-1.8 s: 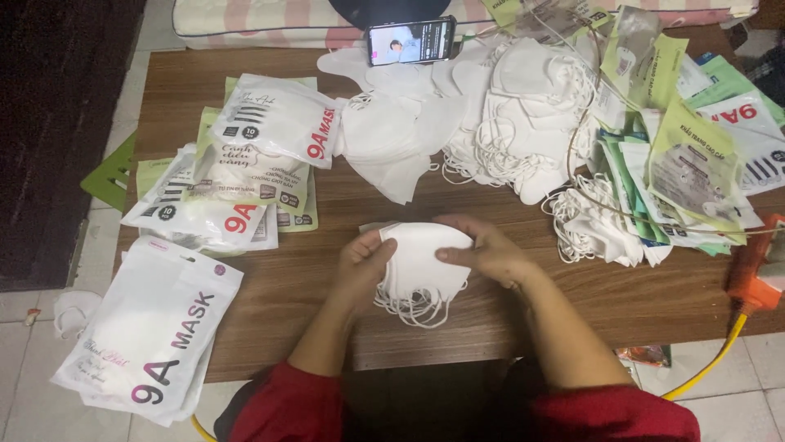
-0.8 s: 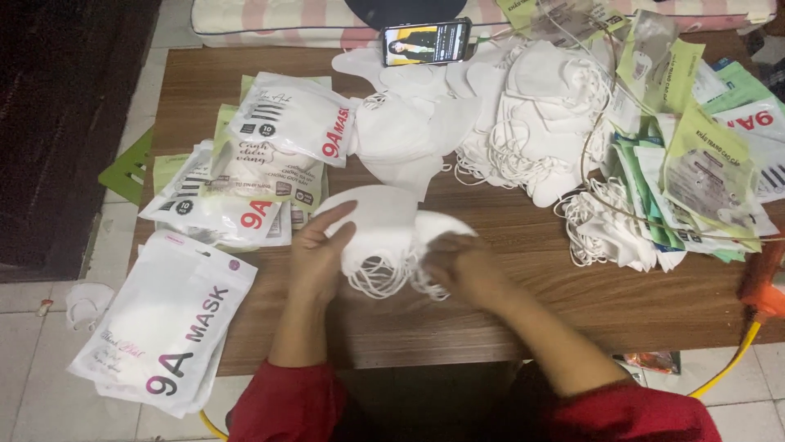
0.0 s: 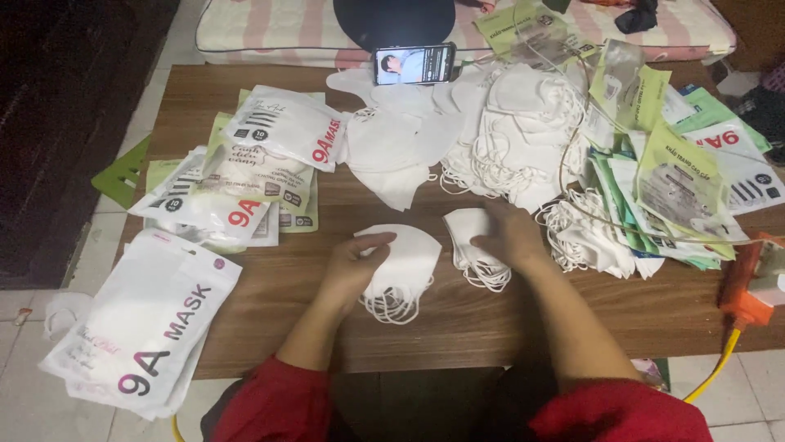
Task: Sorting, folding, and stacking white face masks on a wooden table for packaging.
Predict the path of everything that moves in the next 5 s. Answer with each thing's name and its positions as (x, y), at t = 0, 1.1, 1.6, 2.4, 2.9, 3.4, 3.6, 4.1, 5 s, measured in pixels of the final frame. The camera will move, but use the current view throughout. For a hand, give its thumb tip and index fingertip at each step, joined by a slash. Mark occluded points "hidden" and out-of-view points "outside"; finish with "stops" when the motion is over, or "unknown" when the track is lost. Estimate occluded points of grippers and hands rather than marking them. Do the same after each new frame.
small stack of white masks: (476, 243) (449, 255) stops
white face mask: hidden (473, 235) (470, 233) (429, 267) hidden hidden hidden hidden hidden
white face mask: hidden hidden hidden hidden (474, 233) (478, 232) (485, 239) (434, 268) hidden
left hand: (386, 244)/(386, 234) (394, 241)/(392, 233) (396, 236)/(391, 234) (406, 244)/(403, 246) (403, 238)/(388, 241) (391, 237)/(382, 239) (388, 236)/(379, 238) (408, 245)/(407, 248) (389, 240)/(387, 242)
right hand: (476, 243)/(484, 208) (483, 217)/(478, 206) (487, 212)/(480, 205) (442, 232)/(438, 228) (474, 235)/(482, 202) (489, 219)/(487, 205) (492, 222)/(494, 214) (435, 247)/(444, 245) (468, 225)/(470, 217)

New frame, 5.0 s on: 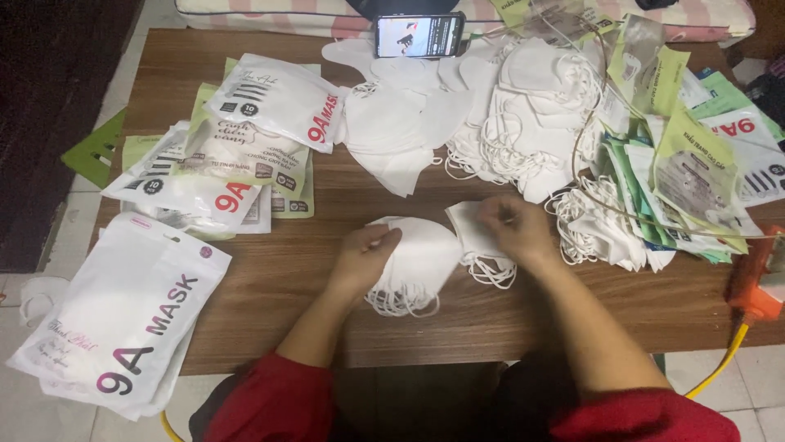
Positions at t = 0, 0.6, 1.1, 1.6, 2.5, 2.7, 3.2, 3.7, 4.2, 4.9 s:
white face mask: (481, 232) (484, 236) (492, 232) (443, 265) (436, 266) (436, 265) hidden hidden hidden hidden
white face mask: hidden hidden hidden hidden hidden hidden (484, 243) (480, 242) (495, 231) (443, 269)
left hand: (397, 231)/(392, 234) (410, 232)/(396, 235) (398, 230)/(388, 231) (416, 238)/(405, 239) (416, 244)/(415, 243) (413, 240)/(411, 242) (401, 228)/(396, 229) (400, 228)/(396, 229) (388, 230)/(388, 228) (413, 244)/(411, 242)
right hand: (478, 220)/(480, 211) (478, 237)/(487, 209) (488, 230)/(497, 218) (441, 243)/(447, 242) (435, 248)/(441, 247) (434, 247)/(440, 242) (486, 236)/(491, 216) (490, 231)/(489, 216) (505, 218)/(511, 207) (441, 255)/(448, 245)

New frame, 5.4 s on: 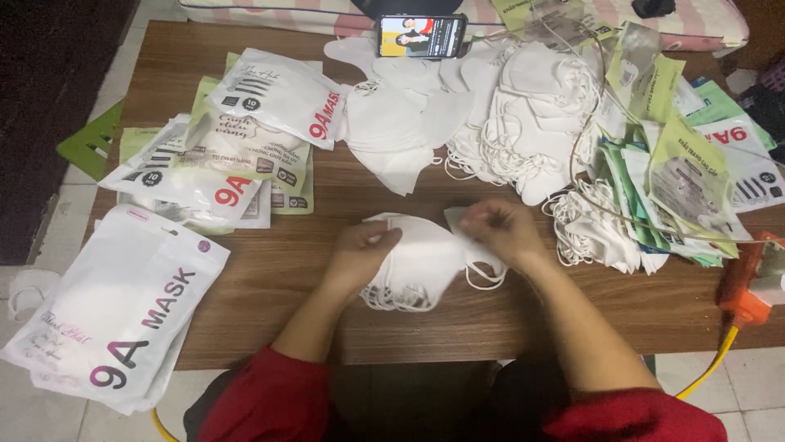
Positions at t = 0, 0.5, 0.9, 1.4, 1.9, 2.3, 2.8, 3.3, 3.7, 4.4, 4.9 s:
white face mask: (481, 238) (479, 238) (491, 225) (441, 257) (433, 259) hidden hidden hidden hidden hidden hidden
white face mask: hidden hidden hidden hidden hidden hidden (482, 242) (478, 248) (436, 263) hidden hidden
left hand: (400, 232)/(395, 232) (395, 225)/(393, 226) (386, 221)/(386, 223) (408, 230)/(402, 229) (410, 235)/(406, 232) (396, 226)/(387, 226) (395, 224)/(386, 225) (396, 225)/(390, 225) (406, 233)/(404, 229) (402, 227)/(388, 223) (425, 236)/(420, 231)
right hand: (459, 226)/(464, 217) (482, 235)/(487, 217) (500, 218)/(504, 209) (440, 242)/(447, 238) (429, 250)/(438, 247) (469, 224)/(472, 215) (483, 233)/(487, 220) (480, 233)/(486, 223) (436, 249)/(442, 242) (453, 226)/(455, 211) (442, 146)/(427, 110)

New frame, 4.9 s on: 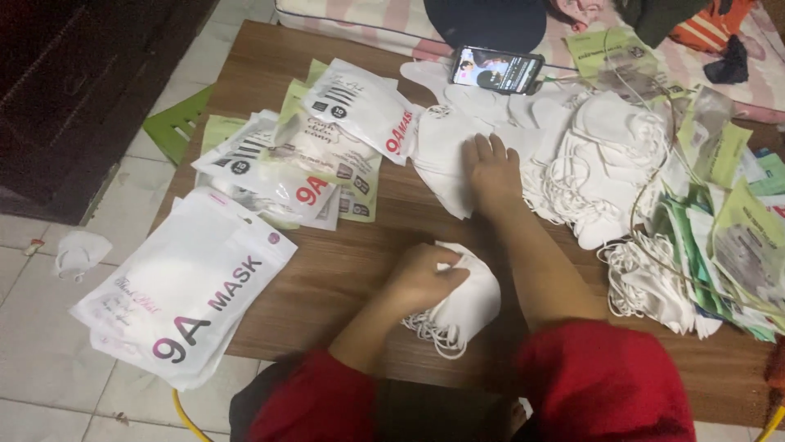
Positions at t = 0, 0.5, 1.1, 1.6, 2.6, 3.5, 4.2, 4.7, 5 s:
thick stack of white masks: (461, 297) (462, 298) (447, 295) (444, 287) (447, 292) (450, 297) (459, 299) stops
small bundle of white masks: (456, 150) (461, 139) (547, 304) (569, 318) (610, 275) (565, 282) (596, 294) stops
white face mask: hidden hidden hidden hidden hidden hidden (535, 271) (522, 295) (499, 290)
left hand: (469, 271)/(460, 264) (466, 273)/(458, 265) (442, 261)/(432, 253) (440, 254)/(428, 245) (445, 258)/(426, 254) (444, 263)/(432, 260) (453, 266)/(439, 262) (462, 266)/(459, 257) (465, 264)/(467, 255)
right hand: (479, 180)/(467, 145) (497, 161)/(490, 144) (526, 262)/(524, 249) (512, 298)/(511, 246) (555, 242)/(571, 225) (512, 265)/(509, 243) (535, 266)/(537, 254) (524, 273)/(522, 262) (497, 264)/(501, 258)

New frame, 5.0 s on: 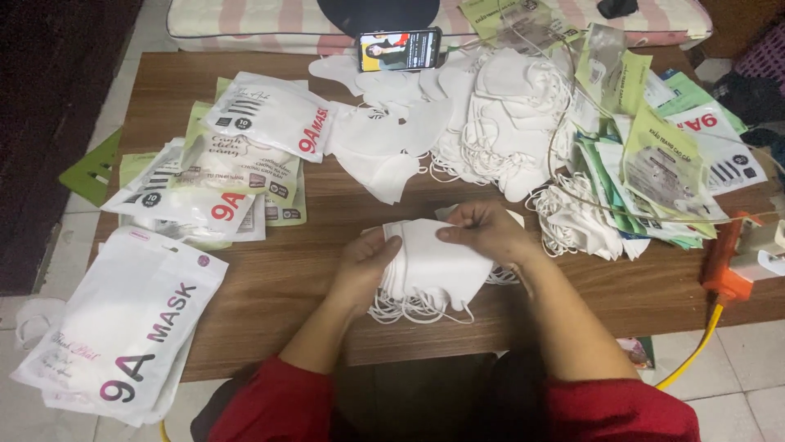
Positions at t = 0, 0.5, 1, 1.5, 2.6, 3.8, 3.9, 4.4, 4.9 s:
thick stack of white masks: (408, 273) (414, 271) (413, 259) (400, 254) (398, 255) (401, 257) (400, 257) (394, 262) (390, 254)
white face mask: hidden hidden hidden hidden hidden (481, 233) (482, 234) (452, 254) (393, 242)
left hand: (403, 237)/(408, 229) (409, 242)/(410, 232) (412, 253)/(387, 200) (386, 240)/(387, 219) (377, 230)/(380, 219) (383, 230)/(384, 223) (381, 230)/(383, 223) (389, 229)/(387, 225) (365, 221)/(363, 221)
right hand: (436, 233)/(441, 227) (428, 238)/(433, 231) (421, 246)/(422, 227) (480, 235)/(477, 208) (481, 232)/(483, 209) (483, 228)/(479, 219) (486, 227)/(479, 218) (460, 242)/(458, 236) (423, 219)/(418, 216)

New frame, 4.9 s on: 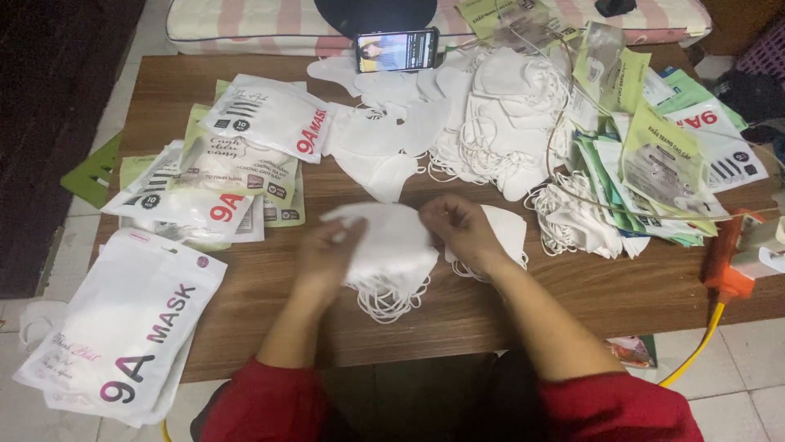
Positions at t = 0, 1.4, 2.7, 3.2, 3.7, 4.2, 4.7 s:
thick stack of white masks: (390, 254) (392, 253) (403, 265) (409, 263) (410, 264) (402, 263) (404, 268)
white face mask: hidden (484, 222) (419, 262) hidden hidden hidden hidden
white face mask: hidden hidden hidden (484, 221) (483, 222) (480, 227) (424, 260)
left hand: (364, 221)/(363, 221) (368, 225)/(362, 227) (390, 238)/(387, 238) (388, 231)/(383, 232) (388, 233)/(385, 234) (383, 234)/(378, 234) (394, 234)/(382, 234)
right hand: (423, 219)/(418, 216) (497, 226)/(491, 192) (418, 242)/(420, 241) (487, 228)/(498, 187) (489, 230)/(496, 205) (483, 218)/(486, 206) (426, 247)/(431, 240)

